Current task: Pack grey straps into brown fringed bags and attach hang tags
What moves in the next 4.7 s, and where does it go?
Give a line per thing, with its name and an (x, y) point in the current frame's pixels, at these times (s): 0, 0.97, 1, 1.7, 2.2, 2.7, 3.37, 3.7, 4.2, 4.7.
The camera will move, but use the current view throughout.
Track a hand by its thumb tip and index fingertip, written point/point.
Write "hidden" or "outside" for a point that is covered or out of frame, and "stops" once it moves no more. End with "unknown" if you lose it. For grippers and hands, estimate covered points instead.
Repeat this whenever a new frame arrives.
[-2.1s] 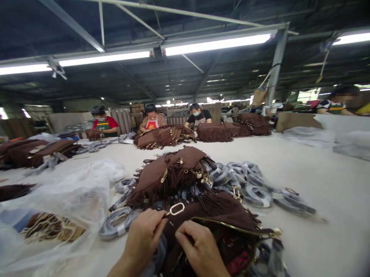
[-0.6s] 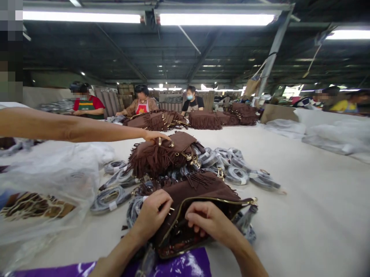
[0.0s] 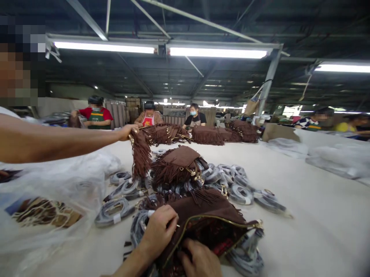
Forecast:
brown fringed bag with gold zipper: (199, 227) (200, 226) (200, 227) (198, 228) (194, 225) (195, 225) (192, 218) (191, 217) (189, 216) (191, 219)
left hand: (175, 216)/(177, 226) (174, 213)/(176, 222) (174, 213)/(176, 222) (168, 209)/(171, 215) (179, 225)/(179, 232) (179, 227)/(175, 239) (176, 225)/(172, 239) (173, 222)/(167, 233) (172, 220)/(165, 232) (170, 226)/(170, 238)

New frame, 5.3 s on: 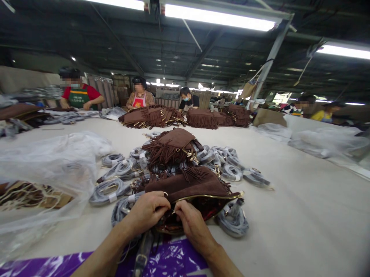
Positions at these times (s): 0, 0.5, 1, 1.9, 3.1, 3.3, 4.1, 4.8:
brown fringed bag with gold zipper: (188, 197) (187, 194) (187, 194) (190, 200) (185, 189) (187, 190) (184, 191) (186, 193)
left hand: (165, 207)/(168, 217) (166, 206)/(167, 215) (169, 209)/(167, 219) (159, 207)/(173, 200) (159, 190)/(156, 194) (159, 191)/(158, 191) (157, 194)/(159, 199) (158, 198)/(160, 203)
right hand: (178, 210)/(176, 217) (178, 211)/(177, 217) (176, 212)/(175, 215) (179, 217)/(174, 221) (164, 187)/(170, 186) (163, 187)/(169, 184) (165, 195)/(167, 188) (166, 198)/(169, 201)

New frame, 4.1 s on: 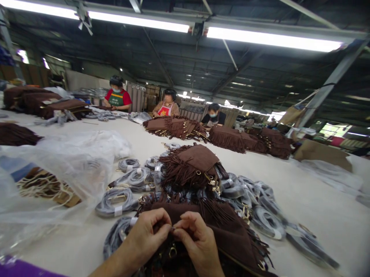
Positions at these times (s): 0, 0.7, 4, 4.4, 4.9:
brown fringed bag with gold zipper: (202, 235) (204, 238) (174, 225) (177, 237) (170, 248)
coiled grey strap: (119, 239) (119, 239) (161, 247) (165, 256) hidden
left hand: (168, 227)/(168, 234) (167, 231)/(168, 239) (138, 240)/(155, 224) (141, 261)/(156, 236) outside/(132, 240)
right hand: (176, 230)/(181, 222) (177, 234)/(180, 240) (181, 250)/(175, 229) outside/(197, 270) (236, 272)/(218, 242)

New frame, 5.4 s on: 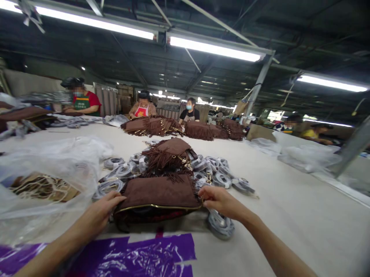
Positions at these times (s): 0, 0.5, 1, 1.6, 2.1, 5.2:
brown fringed bag with gold zipper: (159, 199) (158, 206) (163, 209) (157, 210) (174, 194) (139, 193)
left hand: (108, 213)/(127, 202) (108, 214)/(126, 209) (134, 217)/(148, 207) (196, 236)/(195, 240) (131, 196)/(124, 204) (126, 188)/(127, 187)
right hand: (208, 206)/(200, 200) (206, 222)/(205, 220) (197, 226)/(201, 229) (197, 221)/(199, 228) (214, 180)/(217, 181) unknown

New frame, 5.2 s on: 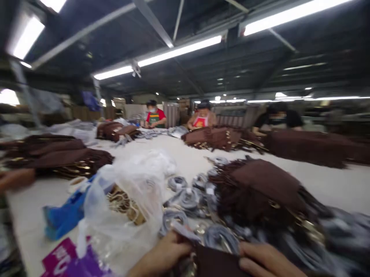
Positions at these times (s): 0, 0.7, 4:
brown fringed bag with gold zipper: (215, 263) outside (105, 153)
left hand: (195, 242)/(195, 236) (168, 223)/(171, 226) unknown

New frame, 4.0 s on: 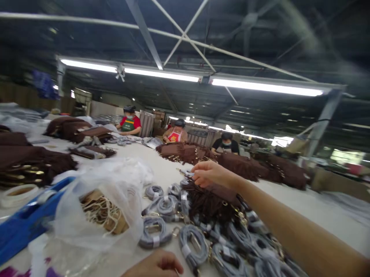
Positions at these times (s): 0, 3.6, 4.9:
right hand: (194, 174)/(194, 174) outside unknown

